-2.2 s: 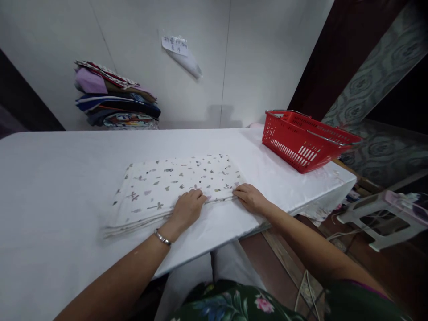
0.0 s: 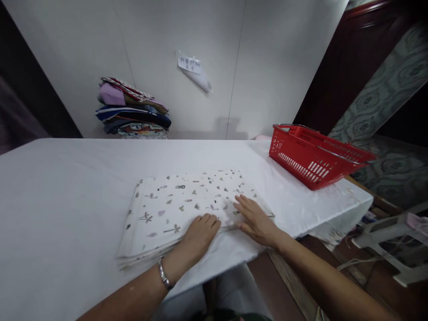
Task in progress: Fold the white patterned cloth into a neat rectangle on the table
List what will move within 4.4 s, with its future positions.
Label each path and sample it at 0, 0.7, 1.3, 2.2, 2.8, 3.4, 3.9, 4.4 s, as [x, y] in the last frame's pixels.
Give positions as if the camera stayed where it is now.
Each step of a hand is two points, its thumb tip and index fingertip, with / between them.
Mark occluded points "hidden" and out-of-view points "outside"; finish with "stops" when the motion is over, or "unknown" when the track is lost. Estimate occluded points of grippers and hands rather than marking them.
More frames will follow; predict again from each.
left hand: [214, 230]/[219, 228] [214, 233]/[221, 228] [156, 243]/[167, 229] [177, 187]/[170, 178] [176, 187]/[169, 178] [175, 184]/[169, 176] [152, 208]/[141, 197] [145, 211]/[132, 212]
right hand: [240, 227]/[234, 207] [230, 236]/[226, 211] [237, 202]/[237, 189] [212, 180]/[216, 172] [204, 181]/[207, 173] [246, 190]/[248, 182] [259, 205]/[257, 195] [253, 197]/[255, 185]

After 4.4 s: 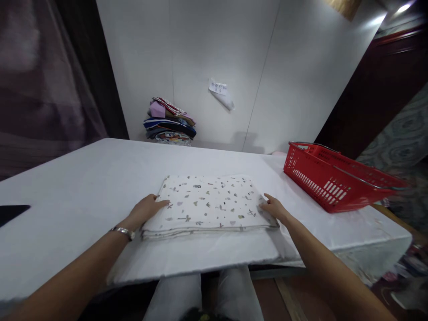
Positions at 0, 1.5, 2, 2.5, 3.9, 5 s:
left hand: [168, 200]/[158, 199] [167, 191]/[163, 198] [177, 172]/[173, 178] [188, 176]/[185, 170] [219, 199]/[217, 190] [189, 233]/[192, 220]
right hand: [261, 205]/[264, 195] [262, 203]/[260, 209] [261, 200]/[256, 210] [259, 201]/[258, 207] [262, 203]/[262, 206] [272, 218]/[276, 224]

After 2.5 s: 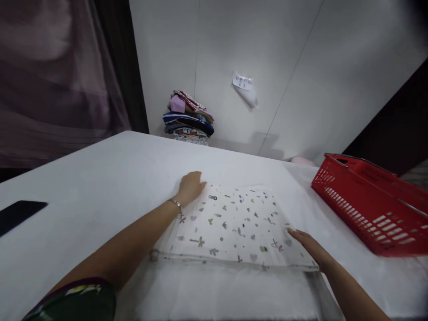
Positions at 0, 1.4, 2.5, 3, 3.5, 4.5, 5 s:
left hand: [205, 185]/[202, 176] [240, 220]/[236, 206] [203, 263]/[207, 242] [203, 262]/[206, 241] [198, 258]/[201, 240] [190, 185]/[183, 182] [188, 182]/[180, 177]
right hand: [288, 229]/[284, 234] [292, 232]/[290, 234] [303, 254]/[307, 261] [304, 244]/[307, 251] [298, 252]/[307, 264] [299, 255]/[302, 263] [300, 255]/[302, 255]

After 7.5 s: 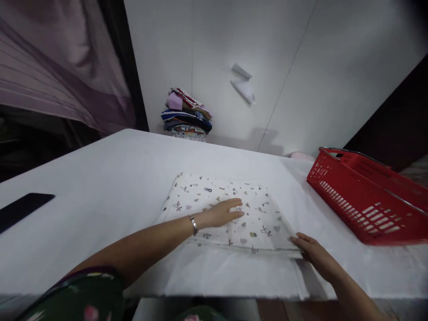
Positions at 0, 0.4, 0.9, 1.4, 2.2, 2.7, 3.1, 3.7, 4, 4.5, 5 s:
white patterned cloth: [225, 211] [217, 212] [194, 204] [185, 205] [194, 207] [195, 207] [225, 215] [227, 222] [228, 194] [215, 210] [213, 211]
left hand: [242, 212]/[243, 203] [202, 190]/[208, 195] [168, 194]/[179, 200] [168, 202]/[167, 205] [170, 206]/[165, 211] [173, 206]/[168, 206] [204, 205]/[200, 206] [210, 204]/[201, 193] [209, 171]/[203, 160] [192, 193]/[192, 193] [183, 199]/[182, 197]
right hand: [290, 237]/[296, 245] [258, 193]/[260, 197] [167, 224]/[169, 226] [148, 236]/[154, 231] [219, 207]/[224, 198] [214, 202]/[225, 194] [244, 212]/[255, 201] [252, 213]/[260, 206] [255, 202]/[267, 192] [254, 207]/[266, 199] [247, 198]/[250, 196]

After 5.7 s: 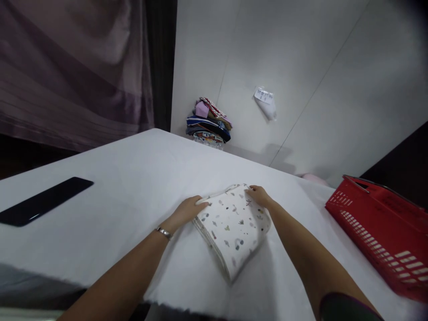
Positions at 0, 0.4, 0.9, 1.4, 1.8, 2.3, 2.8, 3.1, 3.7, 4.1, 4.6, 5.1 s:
right hand: [247, 192]/[248, 189] [242, 186]/[242, 185] [239, 187]/[241, 181] [233, 194]/[234, 186] [224, 199]/[219, 193] [221, 195]/[218, 194] [221, 196]/[217, 190] [209, 246]/[210, 229] [234, 268]/[224, 256] [231, 271]/[221, 261] [220, 254]/[216, 244] [271, 209]/[272, 208]

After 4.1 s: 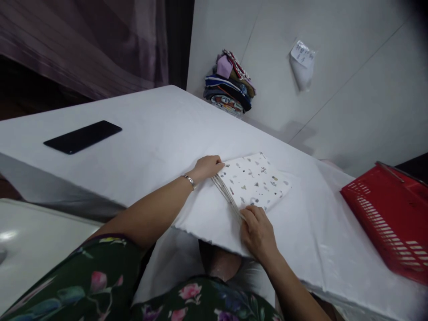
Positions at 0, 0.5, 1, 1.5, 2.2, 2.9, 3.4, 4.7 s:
left hand: [223, 164]/[220, 167] [224, 164]/[221, 165] [227, 168]/[220, 165] [227, 160]/[226, 153] [236, 170]/[232, 159] [233, 198]/[233, 186] [224, 202]/[226, 189] [211, 183]/[206, 186]
right hand: [246, 220]/[239, 212] [238, 207]/[234, 198] [287, 180]/[287, 181] [285, 187]/[284, 185] [283, 191]/[278, 192] [286, 217]/[280, 200] [284, 212]/[281, 206] [259, 198]/[258, 186]

